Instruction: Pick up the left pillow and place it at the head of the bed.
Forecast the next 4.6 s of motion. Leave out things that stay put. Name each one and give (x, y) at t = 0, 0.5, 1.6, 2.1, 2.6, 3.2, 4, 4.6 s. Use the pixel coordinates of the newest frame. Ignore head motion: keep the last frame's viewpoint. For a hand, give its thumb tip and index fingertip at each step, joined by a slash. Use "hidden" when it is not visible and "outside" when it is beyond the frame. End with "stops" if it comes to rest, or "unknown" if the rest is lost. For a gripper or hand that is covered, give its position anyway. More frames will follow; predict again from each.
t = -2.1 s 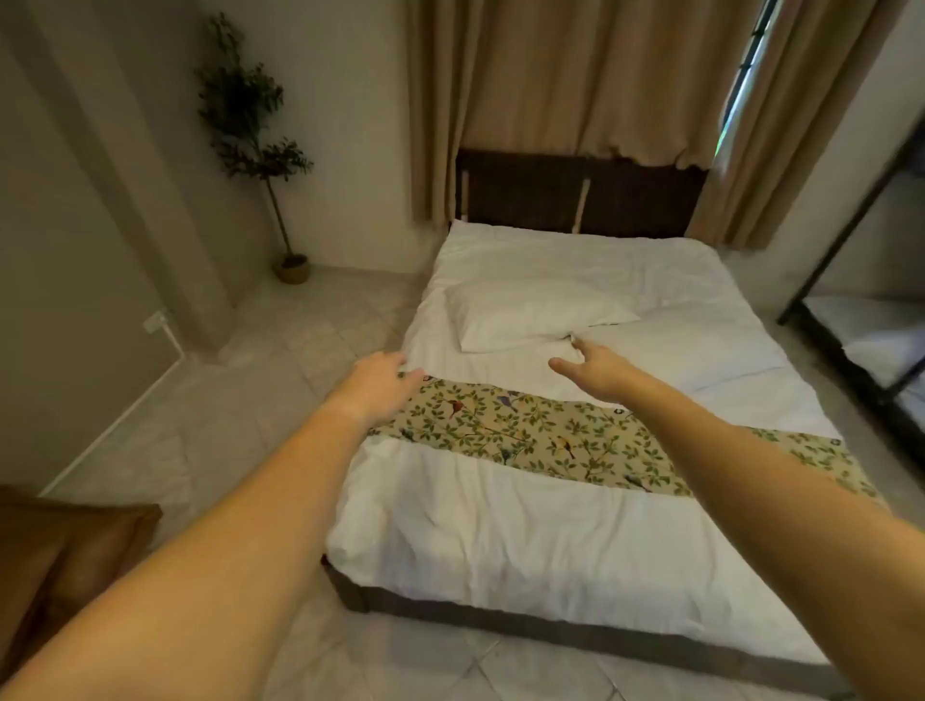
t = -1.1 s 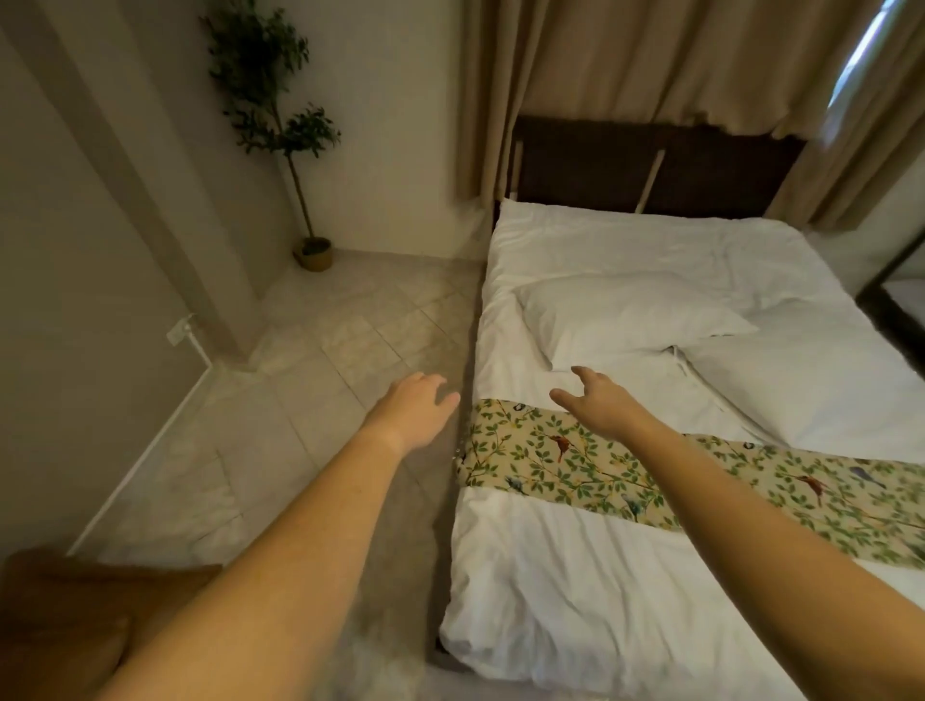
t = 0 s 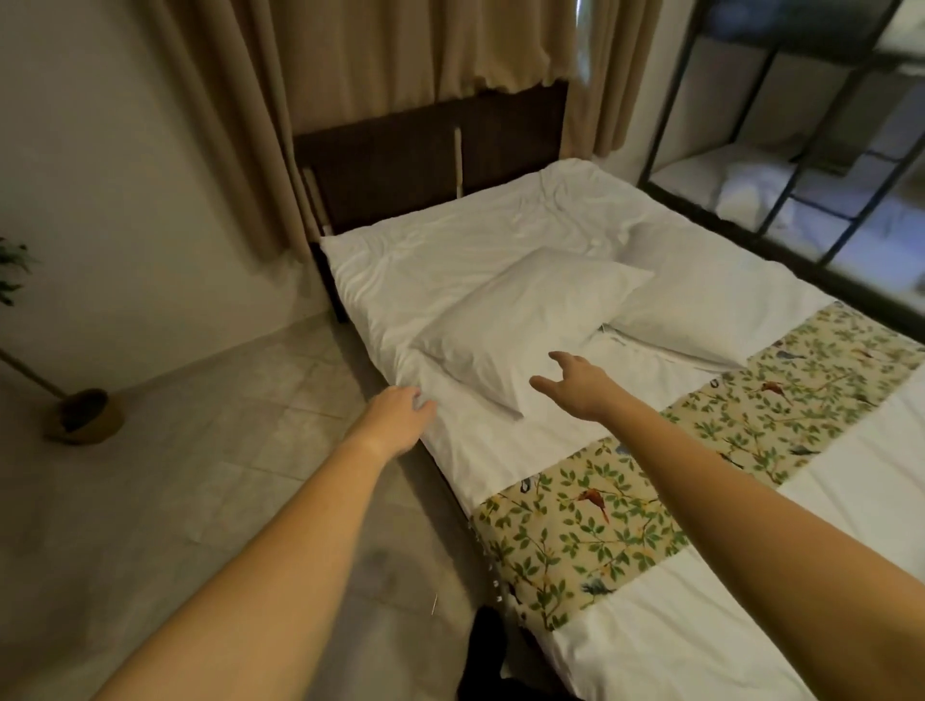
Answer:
white pillow: (528, 321) (528, 321) (528, 321) (529, 315) (525, 311) (503, 278) (417, 236) (395, 201)
left hand: (435, 398)/(417, 392) (449, 298)/(442, 308) (461, 312)/(442, 325) (465, 311)/(443, 351) (464, 308)/(447, 338) (434, 269)/(416, 281) (351, 220)/(329, 230) (337, 191)/(322, 197)
right hand: (531, 377)/(554, 352) (545, 276)/(567, 269) (563, 259)/(583, 259) (569, 256)/(594, 253) (576, 256)/(583, 266) (575, 239)/(577, 245) (495, 208)/(497, 218) (462, 175)/(465, 183)

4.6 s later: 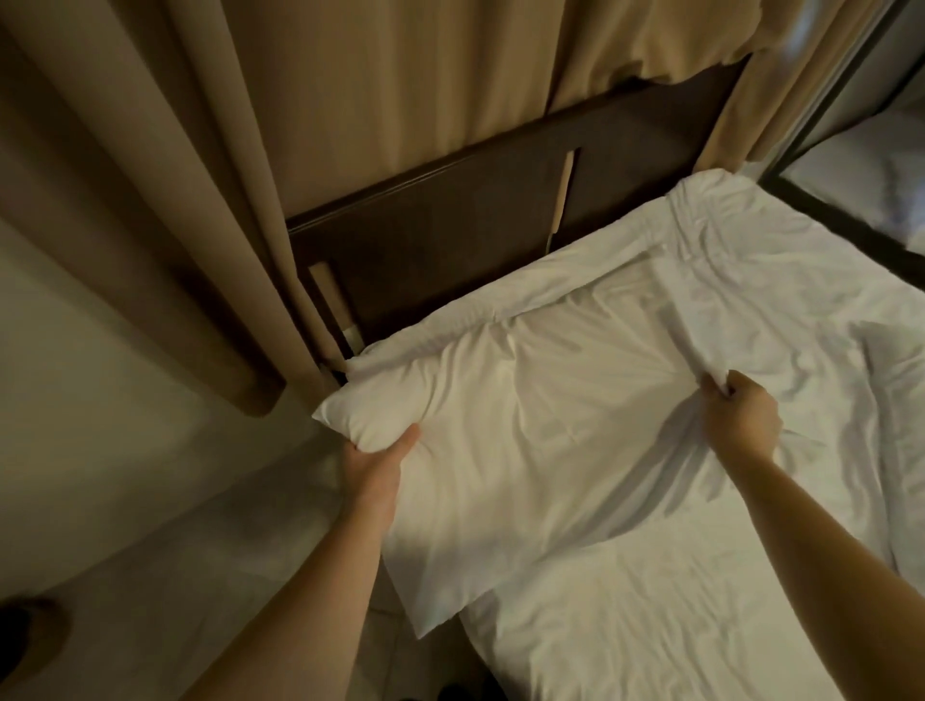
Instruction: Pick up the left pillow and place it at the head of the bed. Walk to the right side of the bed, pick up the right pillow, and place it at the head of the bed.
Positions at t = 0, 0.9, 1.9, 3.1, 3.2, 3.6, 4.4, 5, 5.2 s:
white pillow: (546, 431) (489, 313) (474, 336) stops
left hand: (421, 427)/(379, 416) (408, 293)/(372, 310) (425, 305)/(407, 289) (421, 298)/(404, 290) (458, 290)/(445, 274) (404, 320)/(393, 306) (407, 324)/(401, 320) (499, 305)/(492, 296) (535, 329)/(528, 316)
right hand: (712, 384)/(727, 413) (584, 252)/(589, 267) (520, 269)/(539, 256) (517, 251)/(526, 238) (477, 269)/(479, 253) (528, 277)/(533, 265) (559, 290)/(574, 289) (620, 320)/(643, 307) (659, 371)/(687, 351)

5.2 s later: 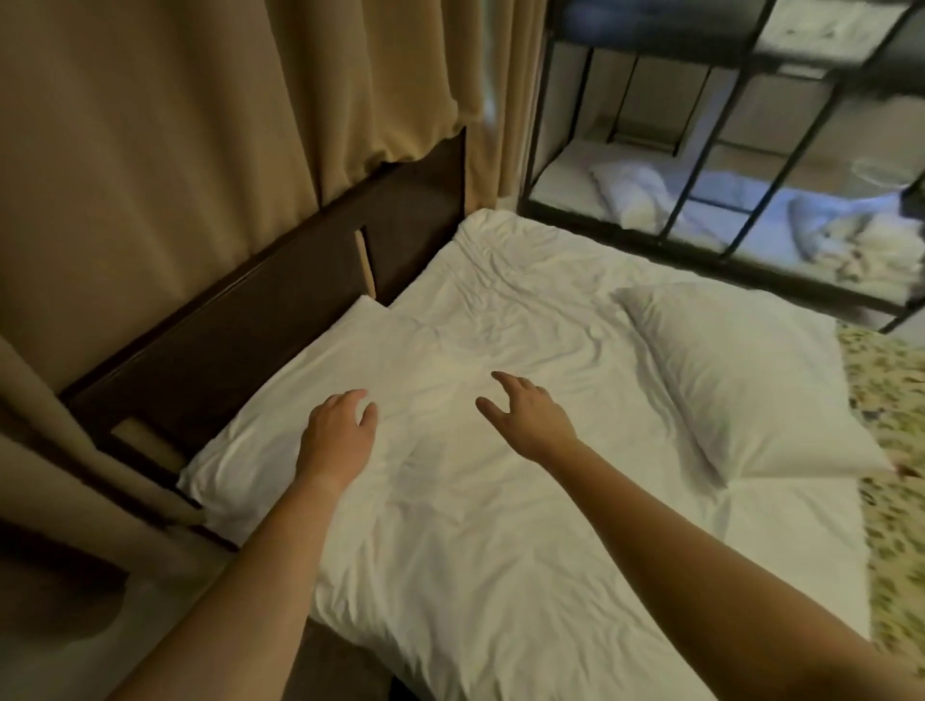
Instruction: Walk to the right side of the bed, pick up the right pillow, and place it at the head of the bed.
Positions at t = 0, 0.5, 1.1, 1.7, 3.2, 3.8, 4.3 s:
left hand: (371, 404)/(363, 393) (480, 500)/(471, 473) outside/(782, 676) outside outside outside outside
right hand: (480, 397)/(496, 371) (586, 539)/(613, 490) outside outside outside outside outside

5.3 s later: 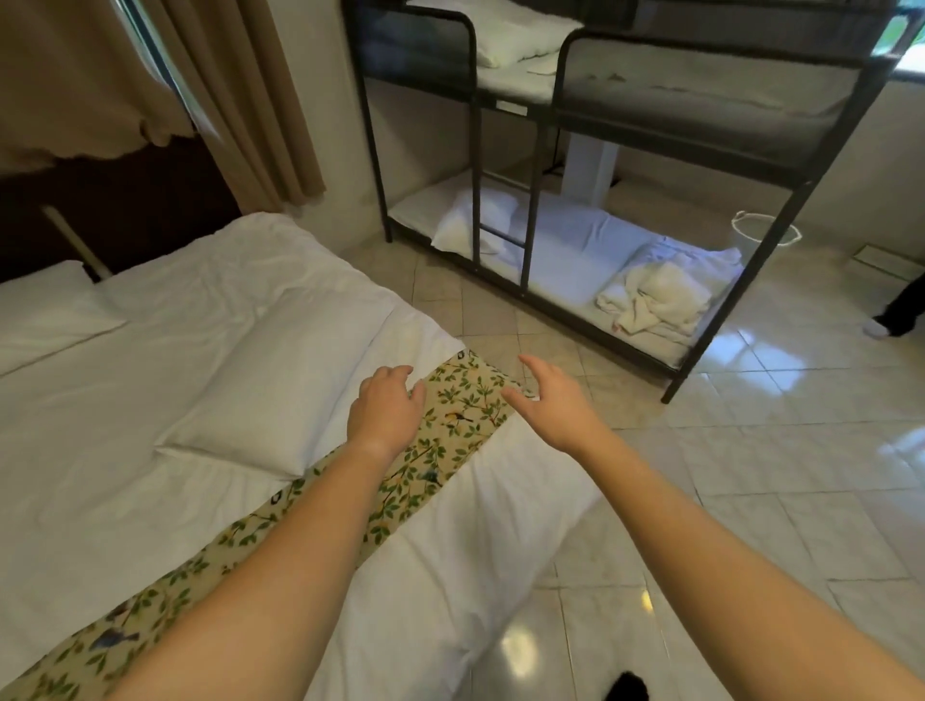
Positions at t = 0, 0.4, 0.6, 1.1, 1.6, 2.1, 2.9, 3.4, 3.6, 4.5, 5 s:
white pillow: (282, 379) (282, 379) (282, 379) (282, 379) (282, 379) (282, 379) (282, 379) (282, 379) (282, 379) (293, 367) (293, 343)
left hand: (420, 379)/(408, 366) (494, 325)/(472, 323) (510, 303)/(487, 302) (527, 248)/(508, 253) (511, 234)/(494, 245) (467, 228)/(451, 242) (345, 254)/(335, 271) (304, 300)/(298, 320) (279, 332)/(273, 351) (233, 399)/(247, 436) (235, 369)/(254, 377)
right hand: (502, 384)/(521, 350) (582, 313)/(580, 285) (596, 286)/(589, 262) (606, 222)/(594, 208) (568, 200)/(551, 193) (504, 189)/(484, 184) (373, 210)/(359, 214) (335, 250)/(323, 253) (321, 273)/(311, 272) (301, 302)/(317, 297) (302, 286)/(309, 280)

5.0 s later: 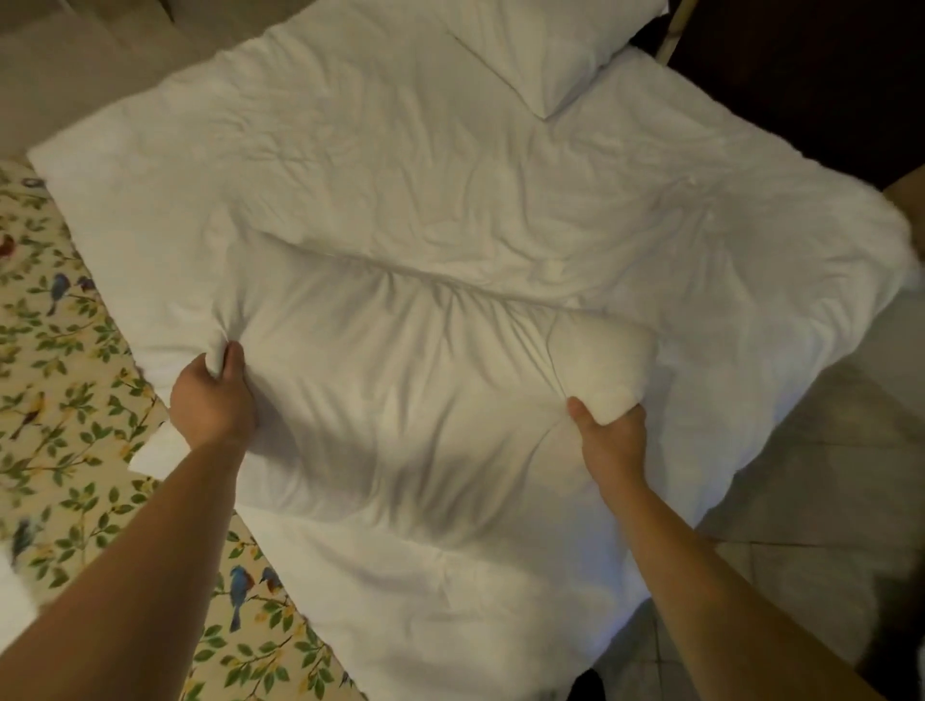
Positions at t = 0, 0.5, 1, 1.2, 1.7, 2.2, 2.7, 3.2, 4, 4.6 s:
white pillow: (426, 405) (581, 398) (817, 332) (870, 296) (888, 191) (862, 124) (817, 108) (782, 142) (780, 152) (780, 152)
left hand: (229, 346)/(240, 381) (365, 293)/(372, 334) (666, 202)/(645, 256) (730, 153)/(705, 207) (759, 49)/(727, 94) (749, 4)/(731, 40) (718, 0)/(691, 33) (704, 55)/(655, 64) (800, 56)/(779, 39) (716, 68)/(690, 55)
right hand: (571, 402)/(616, 405) (799, 384)/(841, 397) outside outside outside outside outside (891, 160)/outside (853, 92)/(882, 73) (921, 140)/outside

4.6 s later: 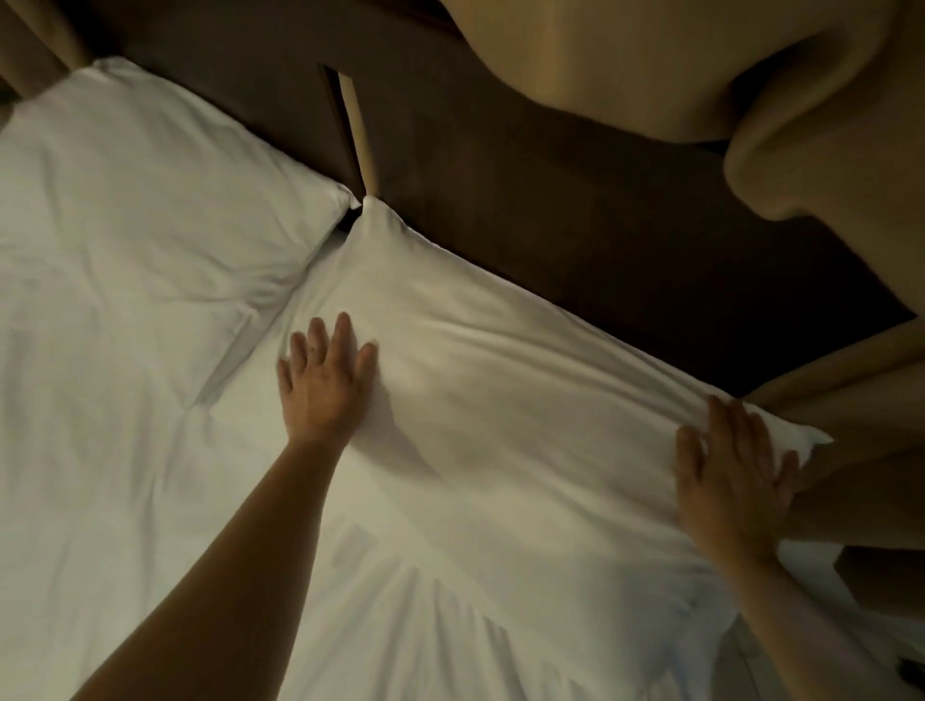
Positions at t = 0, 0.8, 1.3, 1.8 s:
left hand: (367, 347)/(339, 316) (453, 364)/(434, 319) (429, 394)/(415, 351) (399, 421)/(382, 396)
right hand: (691, 435)/(719, 406) (666, 420)/(691, 389) (646, 448)/(664, 408) (660, 454)/(680, 407)

